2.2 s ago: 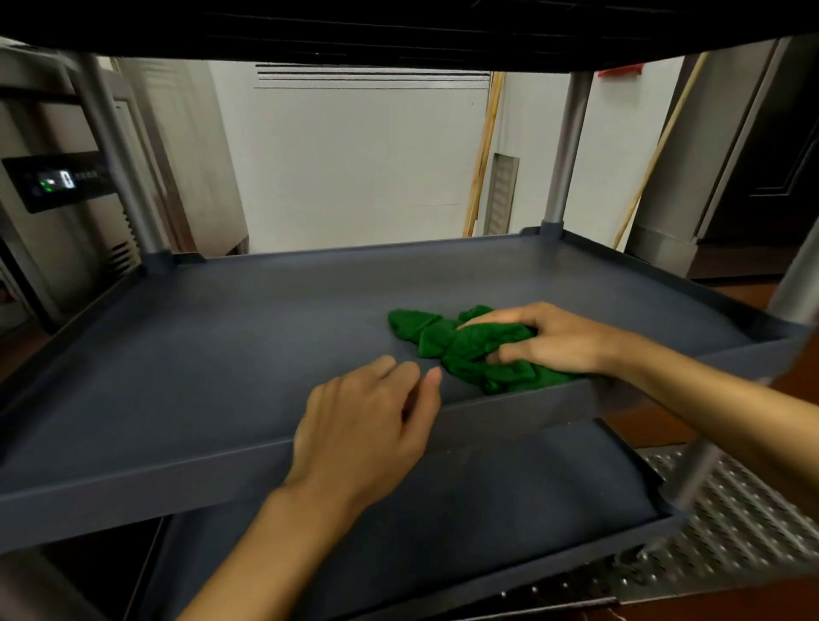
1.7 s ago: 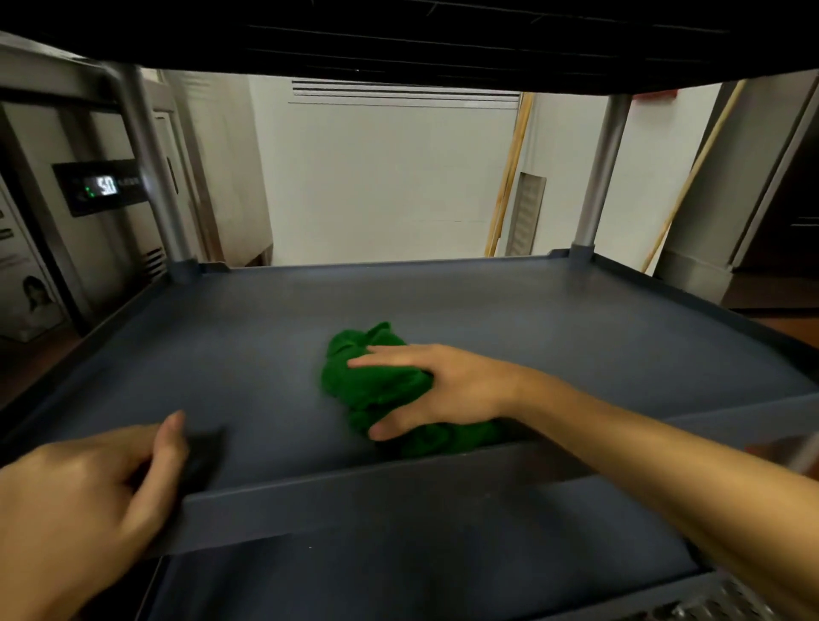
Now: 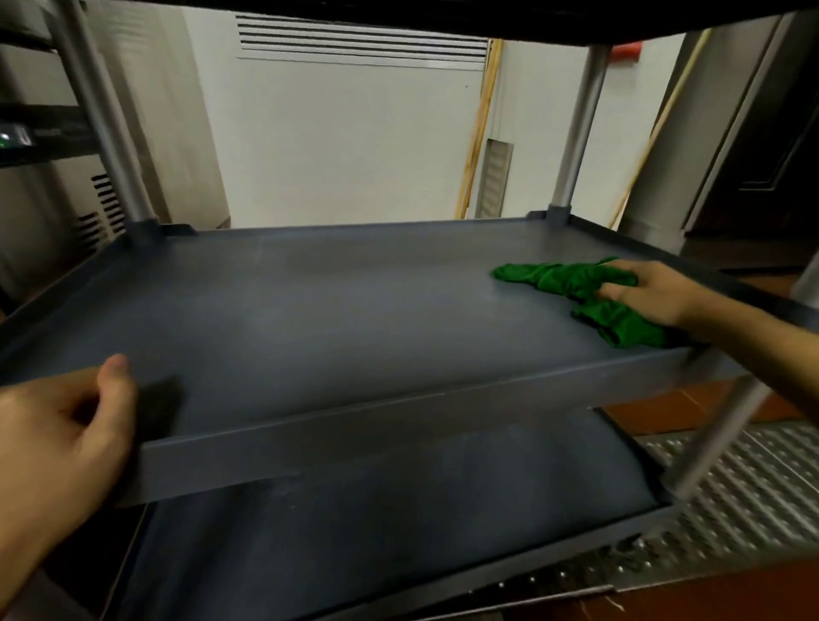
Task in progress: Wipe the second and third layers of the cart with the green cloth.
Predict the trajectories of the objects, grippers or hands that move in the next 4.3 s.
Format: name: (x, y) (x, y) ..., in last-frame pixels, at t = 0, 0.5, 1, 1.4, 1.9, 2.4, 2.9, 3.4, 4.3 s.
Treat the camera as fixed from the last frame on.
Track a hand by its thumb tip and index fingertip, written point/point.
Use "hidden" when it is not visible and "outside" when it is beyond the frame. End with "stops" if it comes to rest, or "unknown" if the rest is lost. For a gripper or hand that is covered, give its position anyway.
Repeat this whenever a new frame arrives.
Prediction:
green cloth: (586, 294) (563, 299) (244, 344) (189, 354) (163, 296) (148, 345) (395, 310) (509, 298) (409, 354)
right hand: (599, 291)/(592, 279) (567, 300)/(557, 279) (272, 365)/(244, 335) (150, 371)/(129, 319) (123, 277)/(132, 274) (139, 344)/(121, 321) (402, 305)/(395, 281) (518, 296)/(517, 276) (473, 316)/(465, 336)

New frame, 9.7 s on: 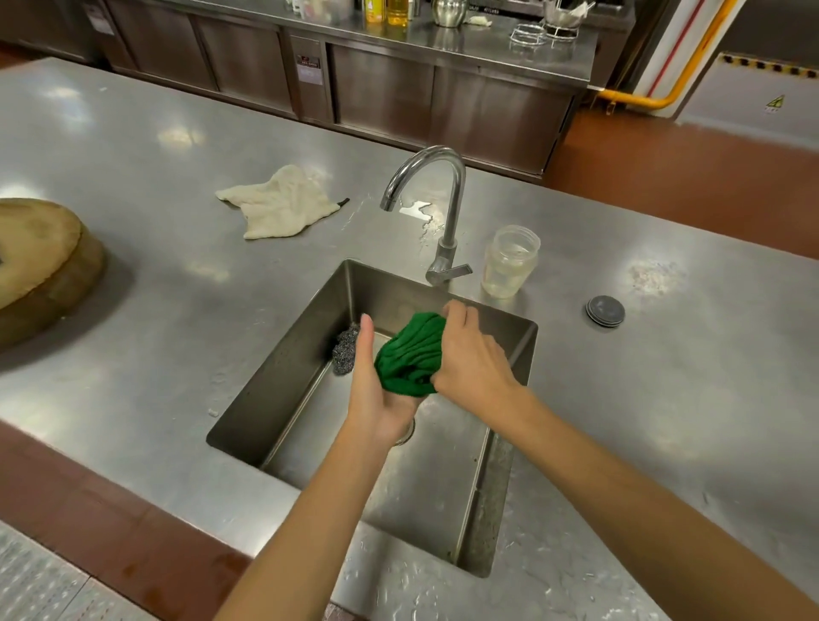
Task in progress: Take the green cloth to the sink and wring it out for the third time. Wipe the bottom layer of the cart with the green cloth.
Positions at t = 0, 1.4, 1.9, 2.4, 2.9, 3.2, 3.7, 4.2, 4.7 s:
green cloth: (412, 355) (470, 290) (459, 294) (461, 331) (648, 513) outside hidden hidden hidden
left hand: (381, 316)/(434, 330) (482, 267)/(485, 256) (477, 273)/(487, 258) (491, 293)/(489, 280) (682, 508)/(658, 445) outside unknown
right hand: (439, 374)/(444, 318) (448, 334)/(457, 328) (447, 342)/(448, 344) (444, 347)/(444, 355) (681, 549)/(681, 493) outside unknown

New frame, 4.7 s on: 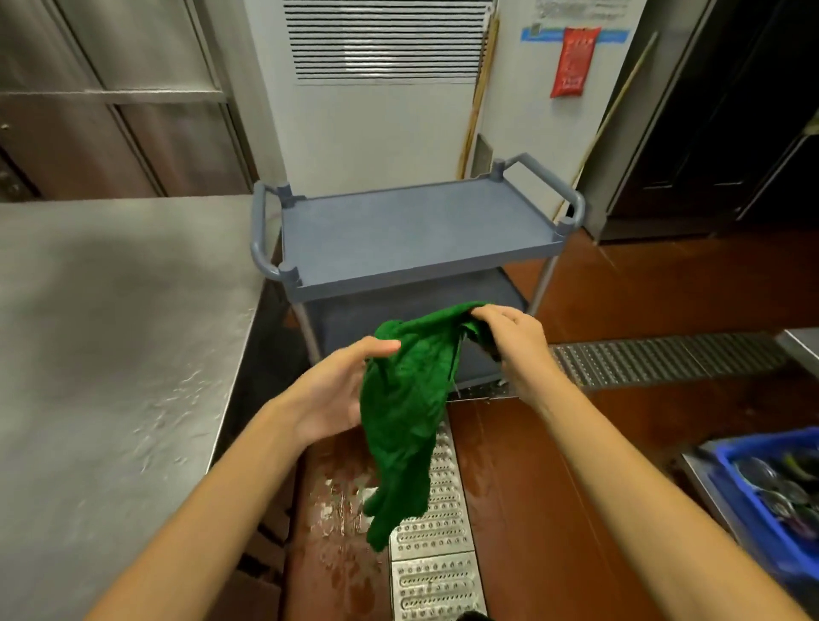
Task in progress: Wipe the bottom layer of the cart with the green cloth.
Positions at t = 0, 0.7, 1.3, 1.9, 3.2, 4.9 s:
green cloth: (409, 403) (439, 304) (449, 289) (417, 294) (389, 320) (396, 391)
left hand: (402, 348)/(424, 358) (415, 283)/(410, 280) (445, 265)/(444, 293) (393, 266)/(396, 283) (352, 326)/(356, 336) unknown
right hand: (469, 309)/(465, 313) (451, 286)/(442, 291) (438, 272)/(432, 270) (437, 279)/(425, 287) (425, 295)/(427, 309) (420, 374)/(418, 375)

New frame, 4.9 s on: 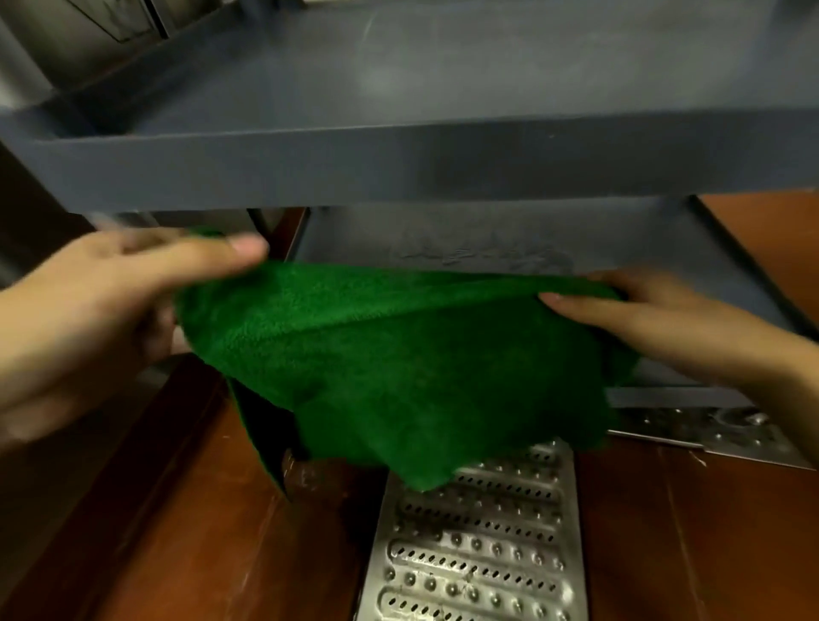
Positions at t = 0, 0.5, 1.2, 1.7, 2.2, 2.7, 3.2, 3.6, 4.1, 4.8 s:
green cloth: (409, 365) (417, 298) (416, 243) (416, 245) (400, 279) (388, 324) (379, 278) (383, 288) (385, 306) (409, 358)
right hand: (553, 302)/(530, 315) (482, 198)/(468, 200) (460, 289)/(462, 250) (464, 291)/(449, 265) (461, 336)/(429, 313) (462, 367)/(428, 359) (448, 218)/(422, 213) (416, 315)/(407, 270) (429, 320)/(403, 307) (465, 376)/(432, 366)

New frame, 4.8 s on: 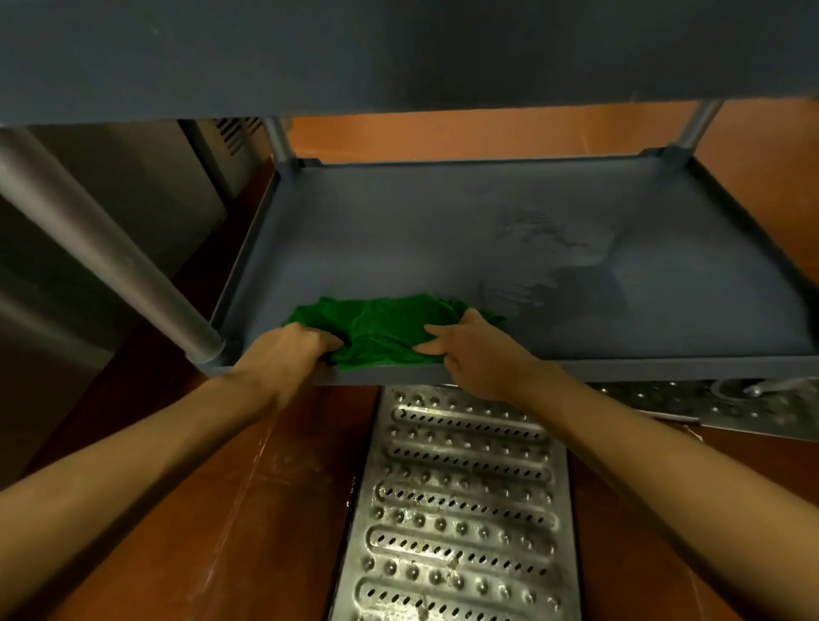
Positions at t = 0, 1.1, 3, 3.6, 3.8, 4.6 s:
green cloth: (386, 330) (574, 321) (571, 163) (561, 206) (563, 215) (574, 250)
left hand: (333, 359)/(348, 337) (558, 365)/(534, 333) (524, 169)/(516, 155) (480, 256)/(507, 224) (491, 271)/(518, 236) (500, 307)/(527, 286)
right hand: (449, 349)/(412, 339) (654, 347)/(613, 324) (663, 171)/(651, 164) (641, 268)/(608, 240) (661, 287)/(624, 262) (724, 332)/(664, 313)

